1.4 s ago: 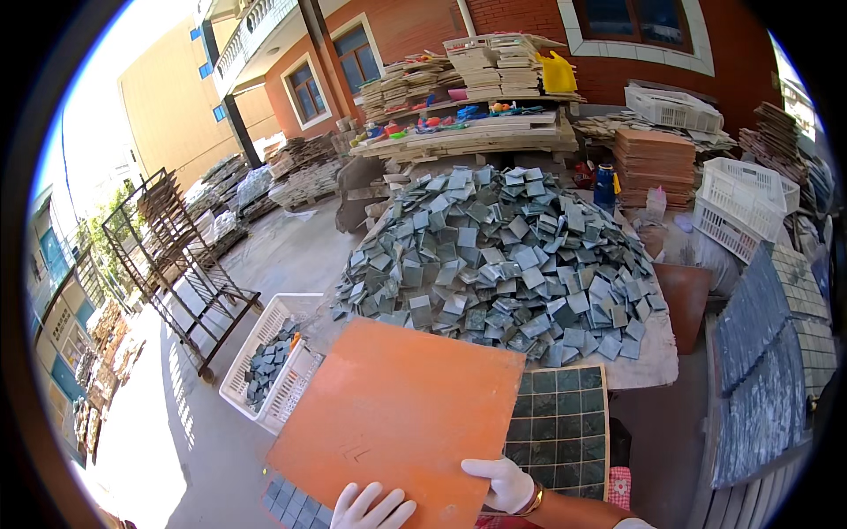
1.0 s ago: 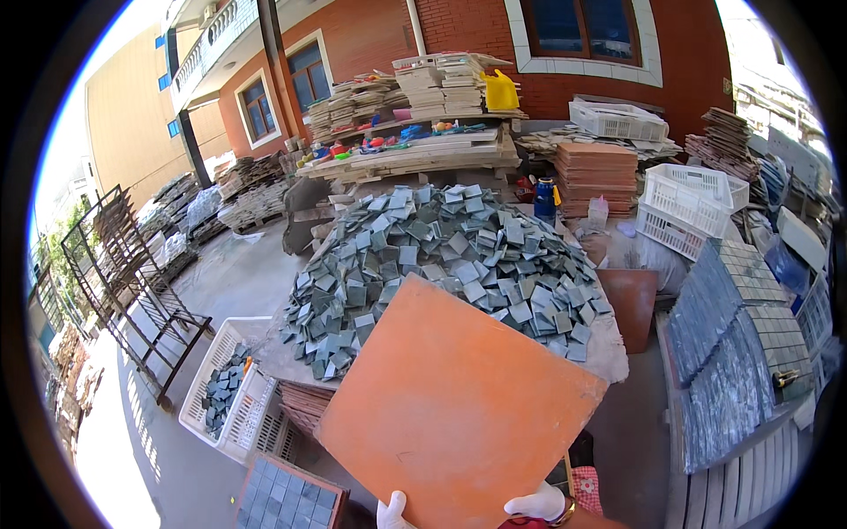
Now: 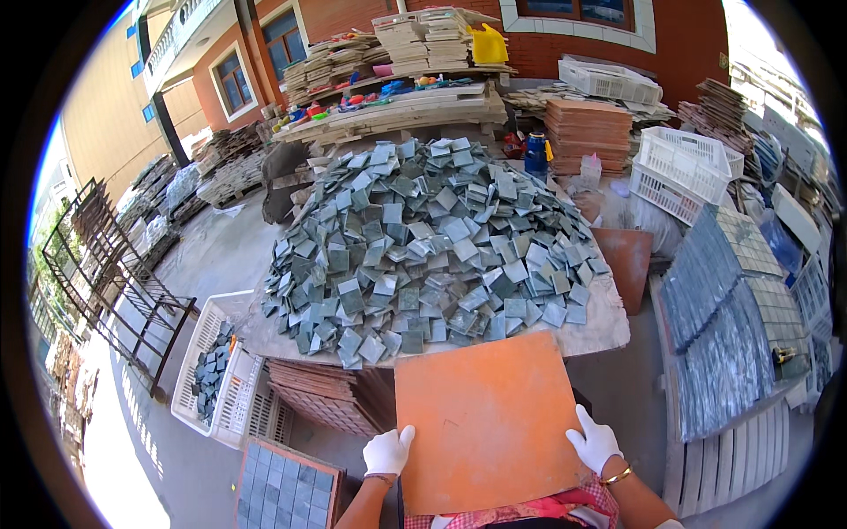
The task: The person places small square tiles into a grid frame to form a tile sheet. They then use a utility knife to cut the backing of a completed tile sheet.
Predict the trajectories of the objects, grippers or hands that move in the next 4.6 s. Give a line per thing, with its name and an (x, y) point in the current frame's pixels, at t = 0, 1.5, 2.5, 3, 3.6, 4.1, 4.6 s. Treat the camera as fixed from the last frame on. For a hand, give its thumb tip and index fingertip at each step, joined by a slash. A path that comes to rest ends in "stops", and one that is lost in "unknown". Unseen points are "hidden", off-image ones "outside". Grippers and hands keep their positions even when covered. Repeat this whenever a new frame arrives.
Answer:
orange backing board: (486, 421) (481, 358) (404, 430) hidden hidden (487, 420) (487, 420)
yellow grid frame: hidden (469, 249) (492, 419) (487, 425) (487, 422) (493, 423) (497, 413)
left hand: (409, 427)/(397, 442) (381, 408)/(381, 386) (395, 410)/(398, 400) (399, 418)/(403, 407) (384, 461)/(389, 437) (415, 467)/(401, 442) (329, 459)/(359, 416)
right hand: (569, 434)/(580, 406) (592, 385)/(582, 363) (541, 339)/(539, 329) (531, 365)/(534, 339) (567, 431)/(560, 406) (579, 442)/(584, 425) (635, 420)/(602, 397)

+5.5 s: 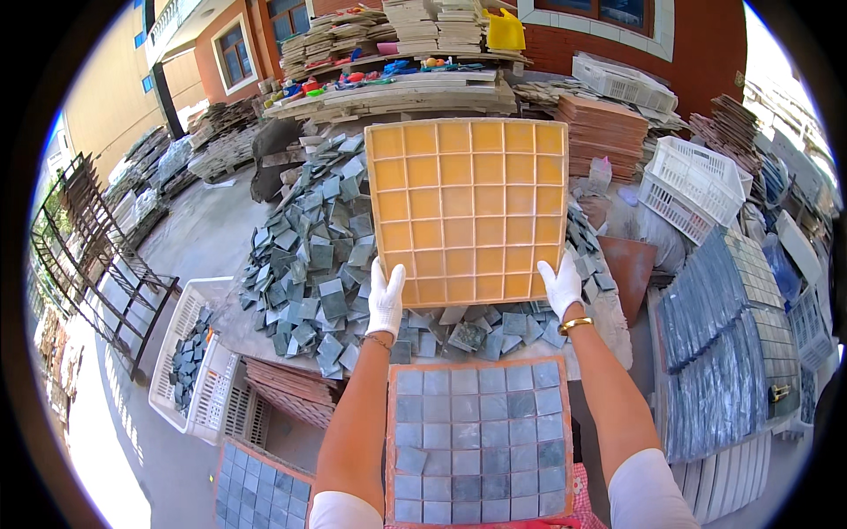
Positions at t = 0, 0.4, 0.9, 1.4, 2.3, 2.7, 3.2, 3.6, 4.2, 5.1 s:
yellow grid frame: (468, 214) (471, 242) stops
left hand: (407, 268)/(394, 257) (414, 305)/(386, 275) (420, 474)/(425, 447) (451, 482)/(428, 442) (435, 477)/(412, 442) (442, 507)/(413, 472) (444, 462)/(422, 428) (467, 518)/(467, 485) (465, 508)/(447, 470) (481, 415)/(468, 380)
right hand: (546, 266)/(562, 252) (525, 293)/(552, 265) (480, 411)/(478, 390) (573, 418)/(575, 404) (548, 451)/(550, 430) (474, 506)/(477, 462) (474, 412)/(490, 371) (488, 513)/(482, 475) (525, 514)/(535, 473) (503, 422)/(523, 380)

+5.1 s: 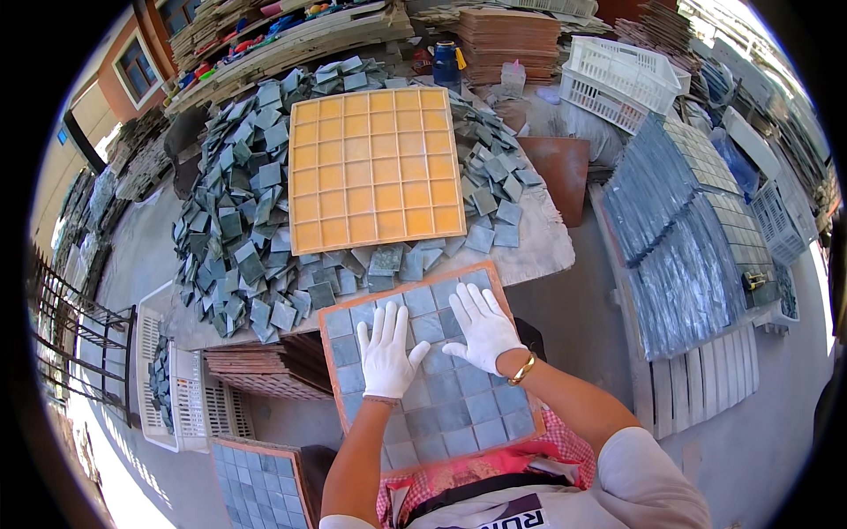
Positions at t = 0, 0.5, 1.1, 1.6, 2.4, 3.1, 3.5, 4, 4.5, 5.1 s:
orange backing board: (430, 370) (430, 370) (427, 371) (436, 374) (272, 499) (264, 499) (276, 499) (261, 475) stops
yellow grid frame: (375, 167) (375, 167) (375, 167) (375, 167) (375, 167) (375, 167) (375, 167) (375, 167) (372, 162) (441, 353)
left hand: (423, 343)/(398, 308) (382, 423)/(350, 390) (357, 433)/(349, 422) (363, 415)/(384, 411) outside outside outside outside (264, 525)/outside (376, 418)/(373, 395)
right hand: (447, 345)/(456, 296) (513, 399)/(519, 358) (547, 382)/(543, 372) (553, 363)/(553, 375) (299, 436)/(300, 434) (271, 461)/(280, 466) (311, 411)/(303, 420) (418, 272)/(400, 278) (413, 210)/(388, 224) (506, 414)/(489, 403)

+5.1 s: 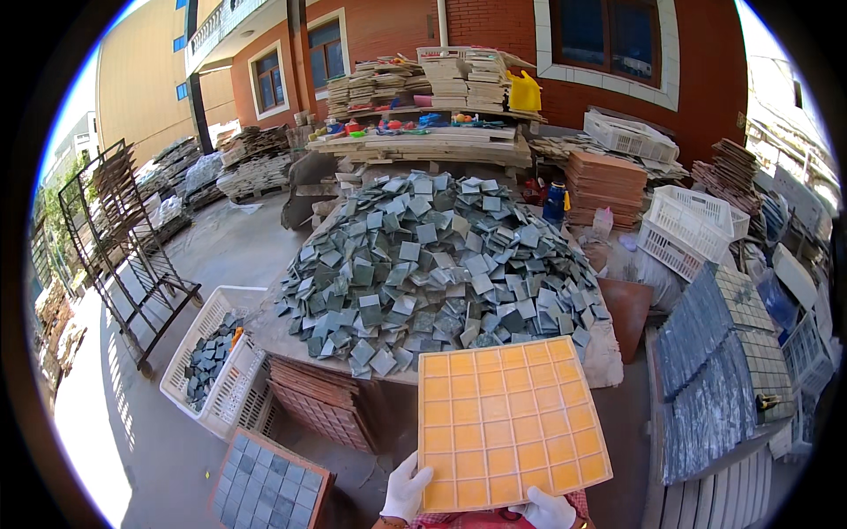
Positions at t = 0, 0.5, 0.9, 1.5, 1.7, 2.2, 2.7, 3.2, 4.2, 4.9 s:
yellow grid frame: (510, 423) (489, 435) stops
handful of gray-green square tiles: hidden hidden hidden (471, 333) (478, 335) (479, 343) (495, 402) (478, 434) (488, 444) (486, 432)
left hand: (434, 465)/(434, 449) (412, 471)/(412, 457) (414, 397)/(387, 367) (454, 326)/(438, 310) (474, 343)/(469, 317) (471, 342)/(453, 320) (492, 404)/(496, 384) (489, 450)/(469, 411) (490, 399)/(480, 372) (460, 510)/(456, 477)
right hand: (541, 486)/(528, 477) (577, 479)/(563, 485) (549, 403)/(554, 391) (482, 316)/(488, 288) (487, 337)/(482, 316) (493, 328)/(500, 312) (505, 417)/(501, 390) (487, 432)/(485, 404) (489, 398)/(484, 380) (502, 503)/(491, 475)

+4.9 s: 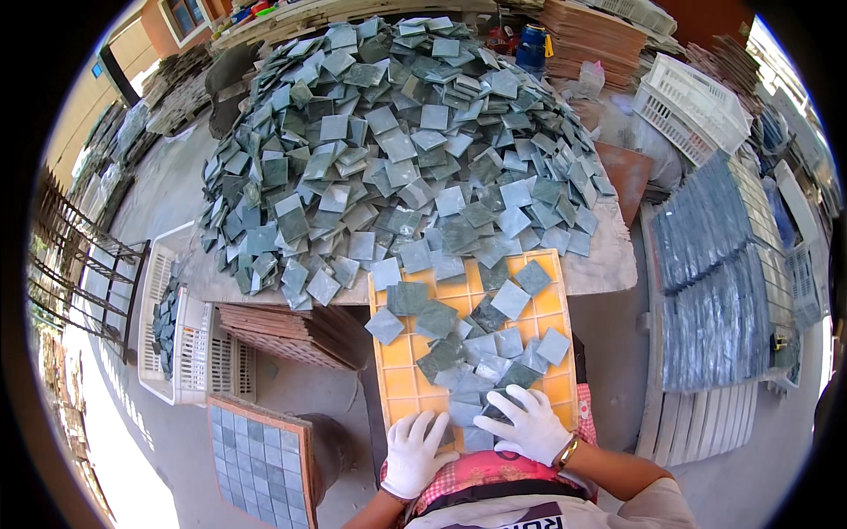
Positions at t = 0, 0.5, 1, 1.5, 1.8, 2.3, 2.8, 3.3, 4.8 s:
small dark square tile: (499, 407) (496, 401) (553, 397) (565, 415) (550, 420) (562, 417) stops
small gray-green square tile: (431, 430) (425, 413) (425, 413) (398, 432) (401, 432) (415, 389) hidden hidden hidden
left hand: (454, 454)/(442, 416) (427, 437)/(406, 402) (430, 432)/(412, 399) (402, 448)/(386, 421) (405, 447)/(391, 420) (419, 407)/(401, 376) (374, 427)/(355, 408) (406, 427)/(392, 406) (464, 424)/(458, 384)
right hand: (500, 444)/(484, 415) (518, 384)/(510, 344) (557, 413)/(558, 383) (567, 431)/(567, 404) (551, 434)/(547, 411) (499, 370)/(491, 346) (504, 320)/(503, 309) (509, 303)/(513, 303) (510, 418)/(508, 408)

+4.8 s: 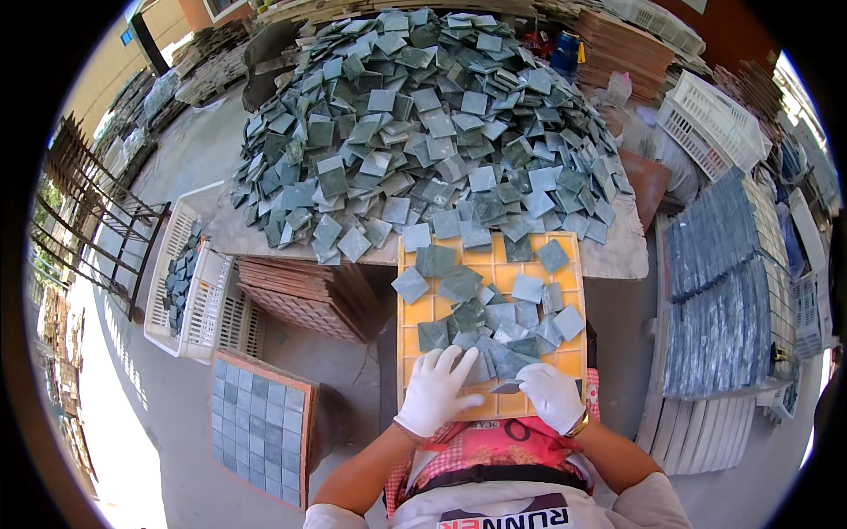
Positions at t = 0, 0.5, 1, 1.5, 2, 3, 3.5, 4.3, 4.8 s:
small gray-green square tile: hidden (523, 348) (523, 348) (521, 349) (530, 363) (549, 391) (535, 398) stops
left hand: (475, 394)/(474, 351) (432, 410)/(437, 389) (444, 414)/(440, 386) (443, 426)/(448, 397) (451, 419)/(456, 392) (477, 391)/(469, 352) (460, 423)/(464, 393) (472, 414)/(479, 397) (471, 414)/(469, 386)
right hand: (520, 390)/(519, 381) (519, 398)/(515, 388) (522, 400)/(520, 378) (510, 386)/(512, 360) (508, 399)/(505, 381) (563, 383)/(558, 377) (535, 409)/(540, 386) (540, 396)/(543, 372) (512, 384)/(517, 357)

